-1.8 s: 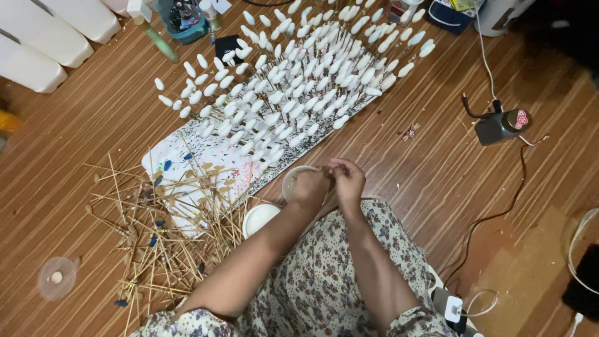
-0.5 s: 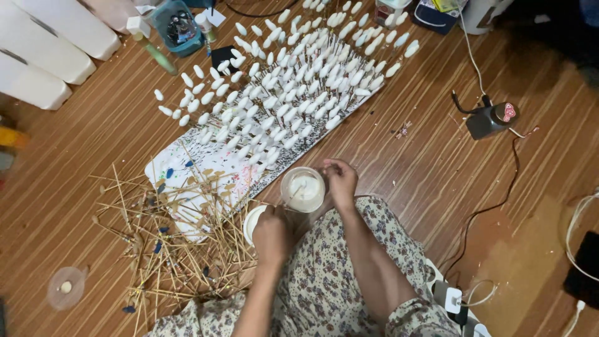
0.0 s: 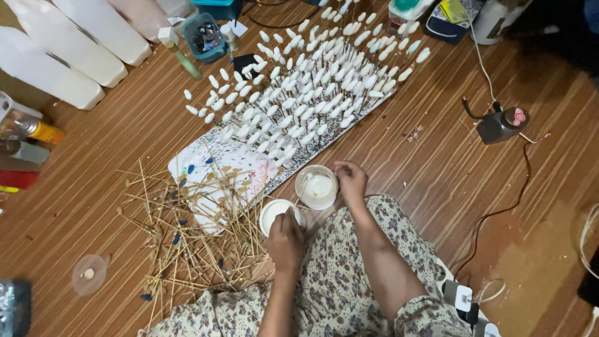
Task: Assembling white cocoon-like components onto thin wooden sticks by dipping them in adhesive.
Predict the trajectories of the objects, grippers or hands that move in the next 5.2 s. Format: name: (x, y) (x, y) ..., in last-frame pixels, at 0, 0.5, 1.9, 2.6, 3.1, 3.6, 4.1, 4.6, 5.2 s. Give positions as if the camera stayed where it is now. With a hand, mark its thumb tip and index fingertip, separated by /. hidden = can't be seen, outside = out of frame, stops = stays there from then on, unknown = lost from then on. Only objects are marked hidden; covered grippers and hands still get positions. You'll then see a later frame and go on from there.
thin wooden stick with cocoon-like tip: (299, 198) (299, 204) (203, 168) (222, 161) (225, 159) (233, 154) (233, 153) hidden hidden
left hand: (292, 216)/(291, 209) (294, 221)/(293, 211) (209, 165)/(210, 165) (228, 160)/(230, 156) (231, 161)/(233, 161) (236, 160)/(239, 159) (236, 159)/(239, 158) (234, 164)/(233, 160) (248, 216)/(237, 200)
right hand: (340, 171)/(336, 163) (339, 172)/(335, 164) (246, 206)/(237, 191) (244, 207)/(240, 188) (245, 206)/(243, 186) (244, 206)/(244, 188) (242, 205)/(242, 187) (243, 205)/(243, 186) (253, 207)/(251, 191)

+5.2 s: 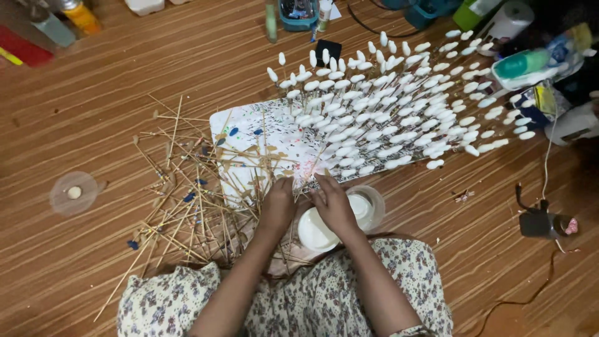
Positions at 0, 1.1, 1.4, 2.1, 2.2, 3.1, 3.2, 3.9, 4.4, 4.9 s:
thin wooden stick with cocoon-like tip: hidden (284, 202) (281, 201) (286, 202) (285, 202) (324, 216) (325, 219) (336, 220) stops
left hand: (298, 200)/(294, 179) (278, 212)/(280, 214) (272, 216)/(272, 217) (242, 227)/(246, 227) (244, 225)/(248, 224) (304, 228)/(311, 235) (307, 228)/(315, 236) (313, 230)/(325, 219) (321, 231)/(326, 228) (323, 229)/(327, 230)
right hand: (313, 194)/(314, 178) (320, 222)/(315, 211) (322, 218)/(315, 209) (333, 202)/(337, 186) (330, 200)/(333, 180) (352, 204)/(349, 189) (354, 206)/(352, 193) (355, 215)/(351, 203) stops

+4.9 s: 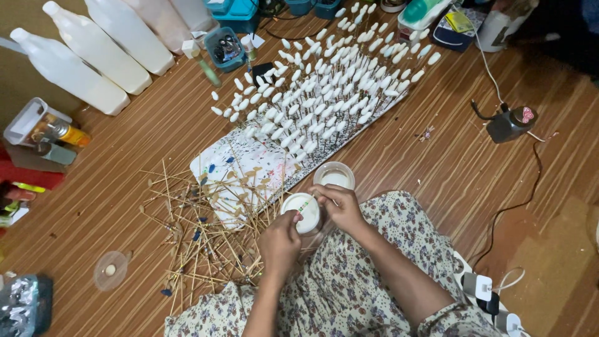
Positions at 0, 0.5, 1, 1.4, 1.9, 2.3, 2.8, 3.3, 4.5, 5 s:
thin wooden stick with cocoon-like tip: (303, 207) (296, 212) (300, 215) (293, 218) (285, 221) (282, 226) (274, 228) (275, 225) (282, 227) (281, 226)
left hand: (293, 220)/(299, 220) (282, 228)/(281, 225) (289, 216)/(290, 222) (287, 211)/(289, 218) (267, 237)/(268, 239) (273, 244)/(269, 240) (265, 251)/(263, 246) (264, 249)/(263, 246) (273, 248)/(271, 247) (271, 247)/(269, 242)
right hand: (318, 196)/(311, 190) (317, 193)/(313, 183) (320, 191)/(314, 184) (320, 192)/(314, 185) (323, 190)/(317, 181) (322, 189)/(317, 180) stops

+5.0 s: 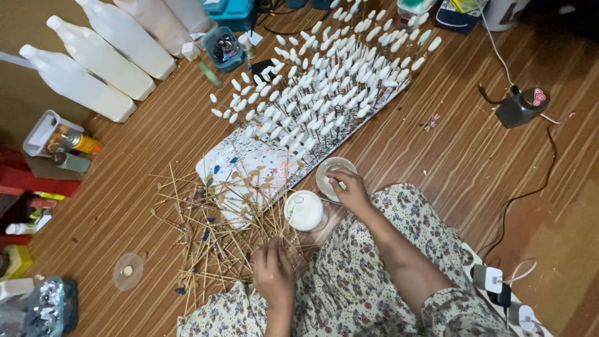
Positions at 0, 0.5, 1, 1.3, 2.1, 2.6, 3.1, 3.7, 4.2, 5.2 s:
thin wooden stick with cocoon-like tip: (286, 223) (296, 223) (306, 218) (309, 194) hidden hidden (331, 188) (319, 204) (321, 201) (247, 199)
left hand: (278, 244)/(275, 239) (285, 242)/(286, 237) (276, 220)/(281, 223) (301, 184)/(290, 184) (331, 187)/(333, 192) (331, 190)/(333, 194) (320, 195)/(322, 198) (311, 219)/(308, 216) (314, 217)/(310, 213) (253, 205)/(252, 198)
right hand: (331, 182)/(325, 173) (340, 173)/(336, 166) (346, 163)/(343, 157) (353, 164)/(346, 159) (360, 165)/(356, 158) (358, 166)/(354, 160) (358, 167)/(354, 160) (361, 166)/(358, 161) (365, 166)/(360, 160) (359, 171)/(356, 165)

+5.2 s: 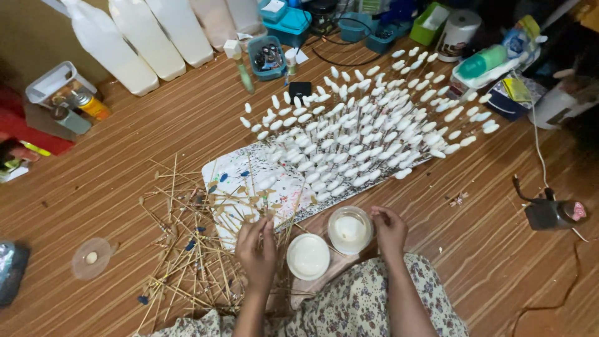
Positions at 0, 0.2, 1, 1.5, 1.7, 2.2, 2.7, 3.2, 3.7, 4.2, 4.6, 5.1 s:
thin wooden stick with cocoon-like tip: (266, 215) (263, 200) (280, 188) (287, 184) (288, 185) (288, 184) (288, 184) hidden hidden hidden hidden hidden
left hand: (270, 223)/(271, 216) (273, 198)/(274, 195) (284, 189)/(283, 184) (286, 188)/(286, 183) (288, 191)/(288, 198) (287, 189)/(287, 194) (289, 188)/(289, 189) (281, 197)/(282, 194) (273, 253)/(273, 248) (272, 250)/(272, 242) (271, 247)/(266, 233) (271, 239)/(271, 234)
right hand: (376, 216)/(374, 208) (376, 219)/(374, 211) (298, 235)/(291, 216) (292, 227)/(290, 207) (291, 228)/(290, 208) (292, 228)/(291, 210) (295, 228)/(294, 211) (297, 227)/(295, 213) (306, 230)/(303, 217) (310, 234)/(305, 225) stops

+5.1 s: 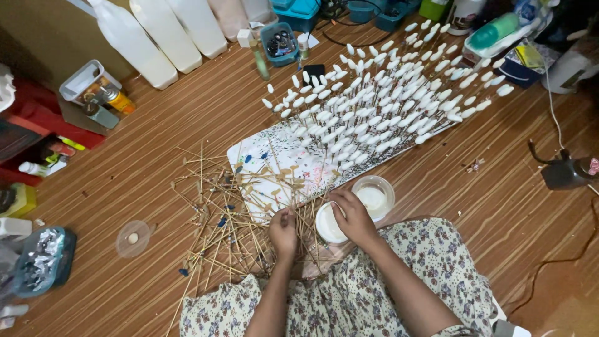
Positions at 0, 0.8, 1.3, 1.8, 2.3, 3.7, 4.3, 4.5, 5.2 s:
thin wooden stick with cocoon-like tip: (291, 204) (336, 217) (331, 214) (332, 220) hidden (311, 225) (318, 227) (315, 225) (312, 227)
left hand: (293, 215)/(292, 211) (327, 229)/(333, 229) (318, 225)/(323, 219) (329, 221)/(323, 226) (325, 213)/(326, 222) (299, 241)/(298, 234) (308, 242)/(308, 236) (305, 242)/(304, 237) (304, 241)/(302, 237)
right hand: (333, 204)/(327, 197) (349, 206)/(343, 200) (351, 204)/(345, 196) (358, 199)/(352, 191) (360, 198)/(354, 191) (360, 198)/(356, 190) (361, 197)/(357, 188) (361, 197)/(358, 188) (362, 192)/(359, 184)

